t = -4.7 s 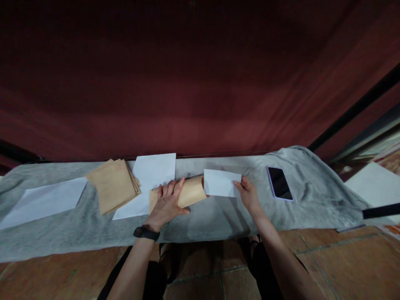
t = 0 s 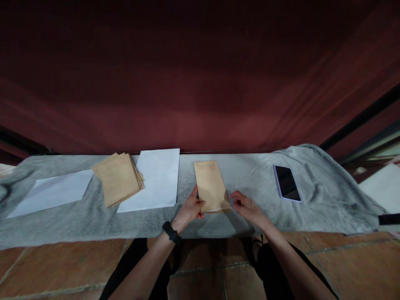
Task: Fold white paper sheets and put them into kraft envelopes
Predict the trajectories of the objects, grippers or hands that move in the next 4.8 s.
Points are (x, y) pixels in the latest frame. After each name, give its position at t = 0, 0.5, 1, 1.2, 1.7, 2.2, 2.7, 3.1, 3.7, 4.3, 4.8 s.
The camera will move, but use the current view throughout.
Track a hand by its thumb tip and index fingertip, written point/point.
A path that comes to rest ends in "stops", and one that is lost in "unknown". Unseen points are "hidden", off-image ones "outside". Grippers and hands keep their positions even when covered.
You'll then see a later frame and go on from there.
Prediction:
left hand: (208, 203)/(201, 188) (200, 196)/(202, 188) (219, 176)/(217, 166) (218, 179)/(218, 169) (218, 198)/(220, 186) (216, 218)/(221, 207) (210, 213)/(217, 211) (206, 215)/(214, 211) (209, 215)/(216, 211) stops
right hand: (233, 203)/(229, 200) (217, 205)/(212, 192) (215, 205)/(212, 193) (216, 204)/(212, 193) (226, 199)/(216, 198) (222, 204)/(215, 199) (212, 184)/(210, 173) (214, 196)/(210, 182) (213, 183)/(212, 172) (206, 179)/(206, 168) (207, 197)/(202, 187)

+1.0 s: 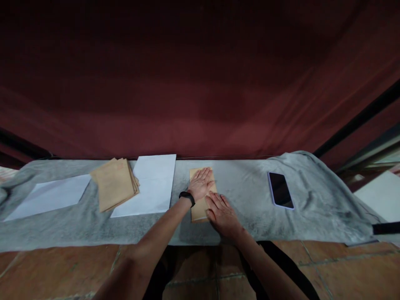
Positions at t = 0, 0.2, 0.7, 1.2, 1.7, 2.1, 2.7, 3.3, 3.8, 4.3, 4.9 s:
left hand: (213, 182)/(212, 171) (213, 185)/(213, 174) (211, 204)/(214, 192) (208, 224)/(215, 213) (203, 220)/(210, 217) (199, 221)/(207, 217) (202, 221)/(209, 218) (203, 222)/(210, 217) (204, 220)/(209, 218) (201, 217)/(208, 215) (198, 215)/(198, 218)
right hand: (208, 211)/(205, 199) (209, 210)/(206, 199) (220, 205)/(210, 204) (215, 210)/(208, 205) (206, 190)/(205, 178) (207, 201)/(205, 188) (208, 189)/(207, 177) (201, 185)/(201, 174) (201, 203)/(197, 193) (212, 218)/(206, 212) (215, 214)/(212, 216)

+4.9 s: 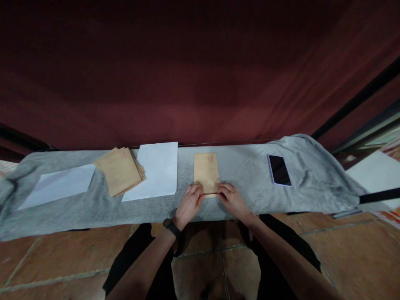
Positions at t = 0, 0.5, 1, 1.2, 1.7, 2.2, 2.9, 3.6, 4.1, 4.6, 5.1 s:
left hand: (203, 196)/(203, 198) (203, 195)/(207, 190) (211, 210)/(207, 191) (208, 212)/(202, 192) (218, 198)/(218, 185) (218, 170)/(216, 160) (216, 202)/(217, 189) (213, 216)/(211, 196) (211, 217)/(205, 195) (206, 209)/(199, 194) (218, 190)/(218, 178)
right hand: (219, 195)/(216, 196) (215, 200)/(209, 194) (211, 214)/(212, 194) (214, 213)/(216, 194) (220, 209)/(217, 195) (220, 209)/(217, 193) (220, 209)/(216, 194) (208, 213)/(208, 196) (211, 211)/(214, 196) (214, 208)/(219, 193) (209, 211)/(210, 199)

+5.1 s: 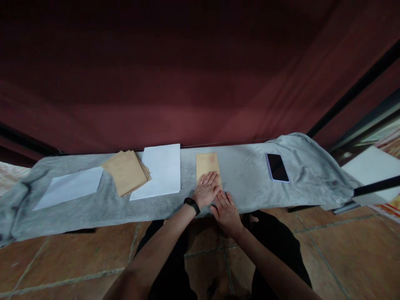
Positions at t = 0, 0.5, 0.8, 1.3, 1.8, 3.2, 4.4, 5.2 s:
kraft envelope: (208, 172) (208, 172) (208, 172) (208, 172) (208, 172) (230, 170) stops
left hand: (219, 187)/(219, 176) (221, 168)/(219, 159) (221, 168)/(218, 159) (214, 188)/(216, 179) (205, 199)/(203, 190) (225, 185)/(219, 177) (237, 207)/(234, 191) (237, 211)/(237, 191)
right hand: (212, 207)/(213, 196) (212, 207)/(213, 193) (211, 207)/(213, 193) (211, 206)/(214, 192) (214, 206)/(216, 192) (225, 190)/(221, 194) (222, 183)/(217, 177) (216, 164)/(215, 157)

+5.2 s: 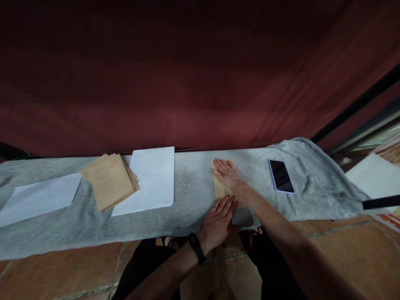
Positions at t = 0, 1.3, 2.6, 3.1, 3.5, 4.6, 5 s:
left hand: (238, 228)/(238, 204) (228, 216)/(233, 204) (236, 182)/(235, 169) (239, 194)/(237, 179) (242, 207)/(242, 190) (235, 227)/(242, 214) (236, 204)/(236, 191)
right hand: (215, 172)/(213, 163) (233, 201)/(226, 189) (243, 207)/(238, 183) (244, 206)/(238, 183) (244, 204)/(238, 183) (241, 203)/(238, 182) (242, 206)/(238, 183)

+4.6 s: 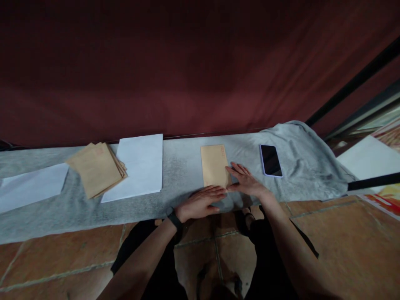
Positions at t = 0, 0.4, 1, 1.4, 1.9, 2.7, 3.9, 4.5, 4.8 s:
left hand: (220, 210)/(228, 199) (223, 189)/(224, 177) (226, 172)/(225, 160) (228, 182)/(227, 169) (227, 204)/(230, 189) (225, 215)/(222, 194) (215, 178)/(216, 164) (214, 172)/(209, 161) (211, 172)/(204, 161)
right hand: (229, 188)/(227, 169) (230, 191)/(228, 169) (231, 191)/(228, 169) (231, 190)/(228, 169) (231, 190)/(228, 169) (213, 192)/(212, 177) (212, 171)/(213, 162) (219, 170)/(223, 159) (223, 170)/(228, 160)

